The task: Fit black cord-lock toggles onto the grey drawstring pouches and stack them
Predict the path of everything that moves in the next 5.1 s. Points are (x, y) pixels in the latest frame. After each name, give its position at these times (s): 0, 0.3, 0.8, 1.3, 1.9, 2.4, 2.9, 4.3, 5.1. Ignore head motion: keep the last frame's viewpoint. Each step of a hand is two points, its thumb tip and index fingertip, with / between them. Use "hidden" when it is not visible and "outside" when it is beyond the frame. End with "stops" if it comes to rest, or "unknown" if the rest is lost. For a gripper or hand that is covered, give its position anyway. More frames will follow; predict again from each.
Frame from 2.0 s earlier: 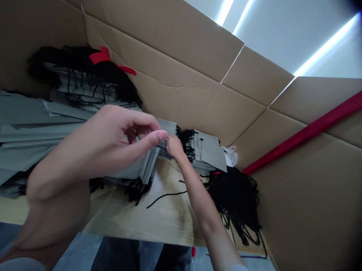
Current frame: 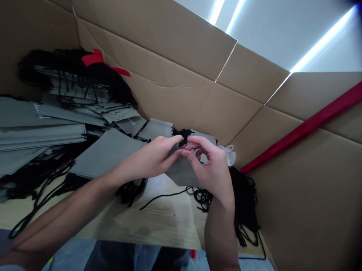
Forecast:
grey INTEX drawstring pouch: (183, 172) (179, 172) (182, 175) (180, 185) (182, 185) (177, 194) (181, 188) (184, 185) (177, 191)
left hand: (184, 151)/(179, 155) (186, 146)/(185, 136) (184, 149)/(187, 151) (181, 159)/(183, 164) (183, 162)/(185, 163) (181, 162)/(183, 164) (182, 164)/(187, 162) (177, 171)/(190, 168) (186, 161)/(185, 163)
right hand: (181, 151)/(182, 141) (187, 147)/(189, 146) (193, 151)/(189, 151) (189, 160)/(186, 160) (193, 161)/(189, 161) (190, 165)/(188, 162) (193, 162)/(192, 161) (196, 160)/(196, 158) (196, 160)/(197, 161)

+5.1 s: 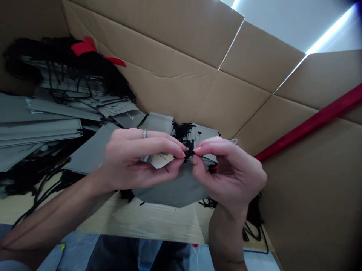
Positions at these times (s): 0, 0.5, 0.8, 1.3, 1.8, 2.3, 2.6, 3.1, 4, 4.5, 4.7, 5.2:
grey INTEX drawstring pouch: (175, 188) (182, 182) (174, 195) (183, 179) (174, 172) (162, 198) (158, 200) (160, 181) (163, 187) (162, 215) (164, 195) (173, 182)
left hand: (183, 157)/(182, 159) (179, 162)/(181, 165) (180, 161)/(178, 164) (180, 159)/(181, 160) (183, 154)/(179, 164) (177, 166)/(175, 180) (173, 171)/(166, 181) (184, 153)/(182, 156) (184, 158)/(176, 170) (181, 174)/(171, 190) (177, 158)/(178, 170) (181, 159)/(176, 174)
right hand: (195, 155)/(194, 158) (194, 159)/(190, 165) (193, 161)/(194, 163) (195, 157)/(193, 159) (193, 160)/(200, 145) (189, 169)/(191, 168) (185, 168)/(188, 162) (188, 156)/(197, 148) (183, 164)/(187, 162) (187, 177)/(193, 178) (192, 165)/(197, 152) (199, 151)/(199, 153)

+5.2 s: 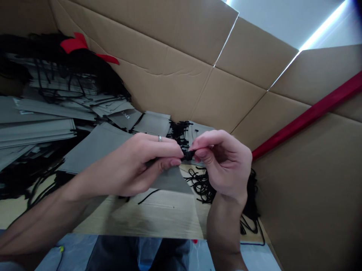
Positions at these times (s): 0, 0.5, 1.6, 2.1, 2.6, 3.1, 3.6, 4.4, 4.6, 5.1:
grey INTEX drawstring pouch: (169, 179) (158, 193) (212, 202) (174, 198) (185, 208) (176, 226) (167, 229) (156, 201) (154, 206) (154, 208)
left hand: (176, 157)/(172, 171) (173, 157)/(164, 173) (184, 154)/(186, 150) (179, 153)/(183, 157) (172, 162)/(174, 166) (177, 170)/(176, 173) (176, 166)/(172, 169) (181, 167)/(172, 178) (178, 172)/(169, 183) (178, 174)/(166, 184)
right hand: (194, 148)/(194, 150) (193, 151)/(193, 147) (178, 157)/(197, 143) (191, 153)/(188, 155) (185, 160)/(183, 165) (183, 169)/(186, 169) (184, 167)/(186, 164) (184, 171)/(186, 166) (187, 171)/(190, 169) (186, 171)/(192, 157)

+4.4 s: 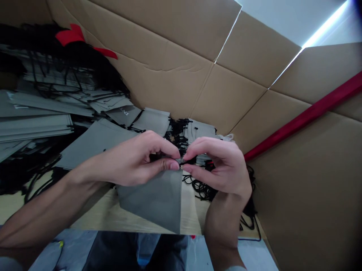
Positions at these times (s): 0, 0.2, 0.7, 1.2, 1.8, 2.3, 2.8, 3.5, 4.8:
grey INTEX drawstring pouch: (154, 197) (152, 202) (152, 204) (174, 170) (176, 176) (175, 176) (175, 176) (169, 181) (143, 186)
left hand: (179, 164)/(171, 175) (177, 169)/(168, 180) (176, 171)/(164, 181) (189, 151)/(189, 146) (185, 150)/(187, 150) (169, 147)/(184, 156) (190, 152)/(188, 157) (173, 150)/(181, 162) (186, 133)/(173, 141)
right hand: (182, 169)/(185, 163) (186, 168)/(189, 166) (185, 168)/(191, 154) (187, 151)/(208, 142) (192, 148)/(189, 149) (190, 152)/(188, 153) (198, 142)/(197, 140) (187, 160)/(190, 154) (177, 154)/(178, 155)

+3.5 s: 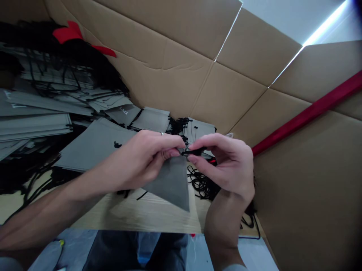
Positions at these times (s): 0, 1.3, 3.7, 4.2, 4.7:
grey INTEX drawstring pouch: (169, 181) (143, 185) (155, 156) (149, 174) (145, 184)
left hand: (173, 150)/(181, 161) (186, 132)/(173, 140) (150, 109)/(152, 128) (162, 117)/(161, 139) (150, 186)/(152, 174)
right hand: (187, 159)/(190, 153) (177, 153)/(178, 154) (157, 148)/(163, 158) (155, 164)/(160, 173) (179, 145)/(174, 143)

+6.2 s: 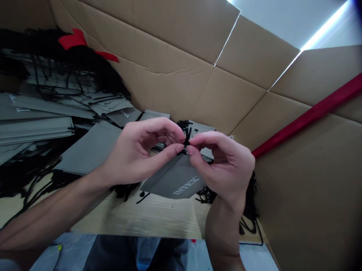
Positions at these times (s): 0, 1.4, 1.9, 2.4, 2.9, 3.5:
grey INTEX drawstring pouch: (175, 178) (176, 190) (174, 191) (181, 185) (173, 192) (169, 198)
left hand: (187, 149)/(186, 143) (174, 163)/(175, 164) (176, 157)/(176, 158) (176, 156)/(176, 162) (178, 157)/(179, 157) (179, 158)/(176, 162)
right hand: (190, 146)/(188, 146) (185, 161)/(183, 162) (185, 155)/(183, 155) (190, 153)/(183, 160) (191, 153)/(187, 156) (191, 155)/(187, 163)

